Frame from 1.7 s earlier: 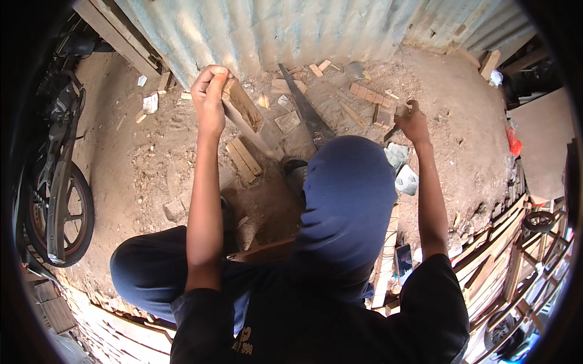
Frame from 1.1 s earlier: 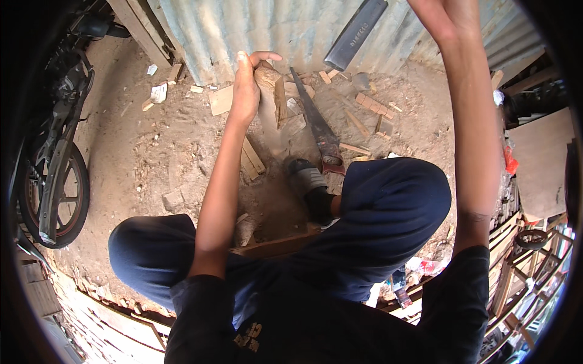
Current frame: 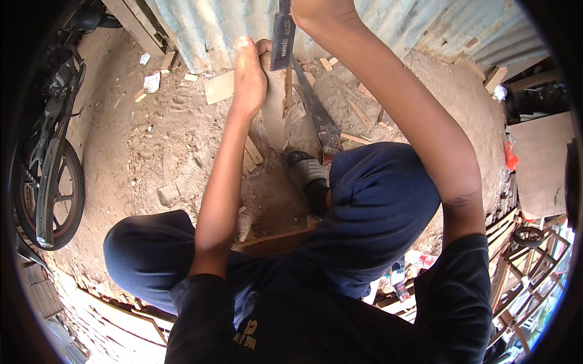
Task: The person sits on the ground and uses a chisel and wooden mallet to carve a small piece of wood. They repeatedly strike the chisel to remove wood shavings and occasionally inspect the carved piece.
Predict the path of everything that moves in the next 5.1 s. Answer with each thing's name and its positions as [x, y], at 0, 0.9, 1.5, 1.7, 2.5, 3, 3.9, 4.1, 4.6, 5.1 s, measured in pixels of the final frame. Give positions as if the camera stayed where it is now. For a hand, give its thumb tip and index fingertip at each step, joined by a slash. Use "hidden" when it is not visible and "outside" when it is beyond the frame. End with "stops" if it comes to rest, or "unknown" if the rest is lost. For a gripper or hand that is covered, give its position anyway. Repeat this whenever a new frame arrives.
steel chisel with frayed wooden handle: [284, 18] [284, 26] [280, 23] [280, 18] [269, 6] [310, 10] [287, 9] [275, 8] [283, 8] [297, 24]
hatchet with wooden handle: hidden hidden hidden hidden hidden [420, 163] [528, 42] hidden [530, 49] [505, 41]
notched wooden post: [276, 102] [281, 107] [283, 112] [287, 109] [291, 100] [281, 109] [275, 103] [273, 102] [275, 101] [280, 113]
left hand: [242, 36]/[281, 49] [257, 40]/[294, 43] [281, 40]/[292, 48] [283, 36]/[293, 44] [275, 28]/[286, 32] [305, 37]/[303, 49] [279, 35]/[287, 43] [272, 31]/[282, 40] [281, 33]/[287, 44] [290, 50]/[292, 57]
right hand: outside outside outside outside [363, 213]/[346, 218] [412, 171]/[408, 170] unknown

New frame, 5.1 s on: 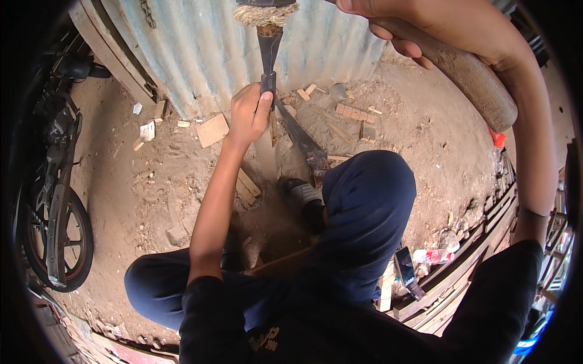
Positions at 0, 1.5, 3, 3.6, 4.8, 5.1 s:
steel chisel with frayed wooden handle: [269, 67] [265, 87] [206, 81] [231, 64] [210, 76] [196, 78]
hatchet with wooden handle: [414, 38] [374, 80] [319, 116] [313, 117] stops
left hand: [267, 91]/[270, 96] [270, 84]/[274, 97] [199, 77]/[224, 77] [216, 54]/[236, 66] [214, 60]/[221, 66] [195, 67]/[208, 68]
right hand: [345, 4]/[362, 17] [329, 48]/[323, 29] [306, 124]/[306, 97] [302, 129]/[301, 108] [308, 125]/[305, 111] [300, 126]/[298, 103]

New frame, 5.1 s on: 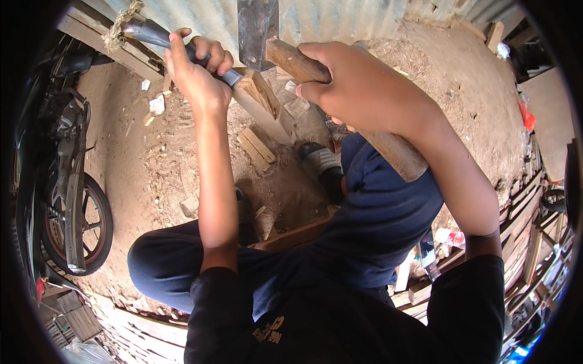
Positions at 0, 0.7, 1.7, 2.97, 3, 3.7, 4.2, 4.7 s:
steel chisel with frayed wooden handle: [175, 47] [177, 50] [175, 54] [215, 27] [219, 27] [205, 30] [207, 33] [215, 27]
hatchet with wooden handle: [314, 75] [319, 76] [321, 75] outside hidden hidden hidden hidden
left hand: [171, 36]/[188, 33] [176, 42]/[187, 36] [177, 44]/[189, 44] [229, 22]/[233, 29] [233, 22]/[236, 29] [217, 22]/[224, 27] [217, 24]/[226, 27] [229, 21]/[234, 28]

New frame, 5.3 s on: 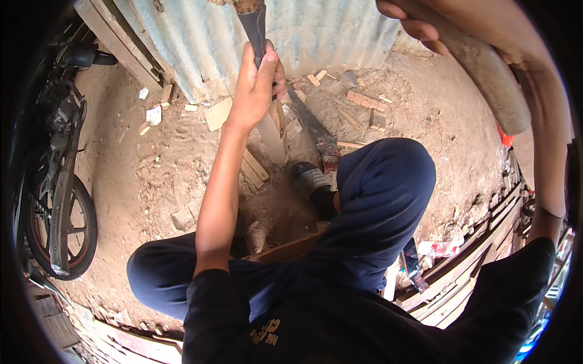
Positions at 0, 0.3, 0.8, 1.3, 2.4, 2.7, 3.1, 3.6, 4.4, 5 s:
steel chisel with frayed wooden handle: [259, 51] [259, 52] [267, 53] [278, 50] [287, 55] [285, 64] [287, 66] [289, 69] [289, 85] [282, 94]
hatchet with wooden handle: [460, 44] [505, 49] [465, 58] [483, 31] [405, 44] [466, 34] [457, 54] [407, 58] [372, 78] [348, 89]
notched wooden post: [272, 127] [272, 127] [272, 127] [272, 127] [272, 127] [272, 127] [272, 127] [272, 127] [274, 138] [268, 144]
left hand: [273, 49]/[274, 52] [272, 50]/[275, 52] [279, 54]/[283, 52] [290, 64]/[296, 68] [281, 62]/[295, 71] [280, 68]/[292, 78] [282, 71]/[292, 80] [284, 77]/[287, 83] [293, 90]/[279, 91] [292, 99]/[272, 96]
right hand: outside outside outside/[391, 17] outside/[413, 14] [356, 13]/[362, 24] outside outside [398, 50]/[382, 41] [368, 88]/[365, 58] [350, 106]/[344, 84]

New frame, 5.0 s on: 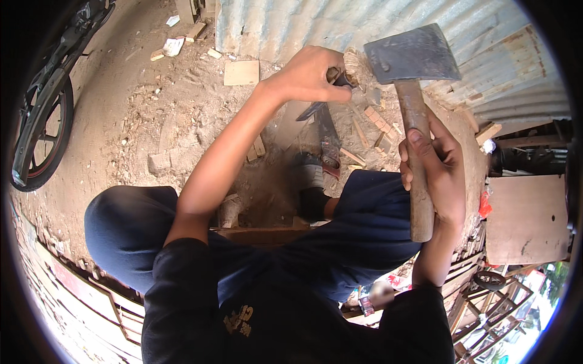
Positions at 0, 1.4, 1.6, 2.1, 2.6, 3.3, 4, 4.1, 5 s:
steel chisel with frayed wooden handle: [335, 82] [313, 46] [309, 45] [329, 54] [328, 59] [376, 51] [386, 52] [383, 52] [353, 46]
hatchet with wooden handle: [414, 114] hidden [349, 189] hidden hidden hidden hidden hidden hidden
notched wooden post: [293, 123] [316, 104] [317, 106] [326, 104] [316, 106] [317, 101] [329, 103] [326, 103] [312, 103]
left hand: [344, 92]/[323, 79] [311, 19]/[312, 23] [310, 15]/[308, 19] [336, 36]/[329, 40] [330, 41]/[329, 39] [307, 23]/[336, 35] [327, 32]/[353, 41] [324, 32]/[348, 40] [324, 32]/[337, 45]
right hand: [413, 130]/[408, 106] [353, 184]/[352, 186] [333, 196]/[332, 197] [349, 174]/[352, 170] [331, 29]/[334, 24] outside outside outside outside

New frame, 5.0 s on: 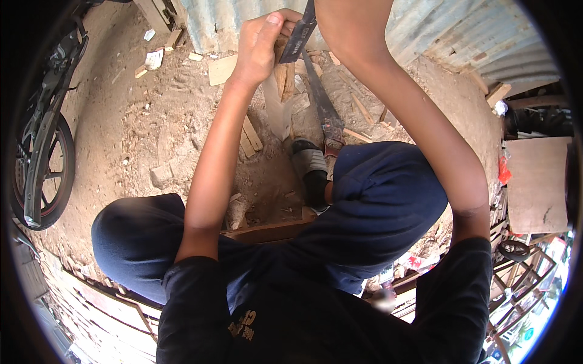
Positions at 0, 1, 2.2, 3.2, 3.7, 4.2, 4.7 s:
steel chisel with frayed wooden handle: [308, 16] [315, 18] [257, 2] [294, 14] [296, 16] [291, 17] [292, 15]
hatchet with wooden handle: hidden hidden hidden [399, 145] [524, 92] [485, 98] [518, 138]
notched wooden post: [278, 93] [280, 96] [278, 88] [283, 86] [286, 88] [288, 90] [291, 96]
left hand: [273, 11]/[302, 20] [257, 10]/[294, 24] [284, 24]/[275, 36] [308, 35]/[290, 44] [310, 37]/[290, 45] [308, 37]/[288, 44] [307, 36]/[299, 43]
right hand: outside outside [406, 33]/[403, 18] [388, 168]/[385, 167] [485, 5]/[472, 29] [450, 16]/[449, 45] [491, 30]/[489, 70]

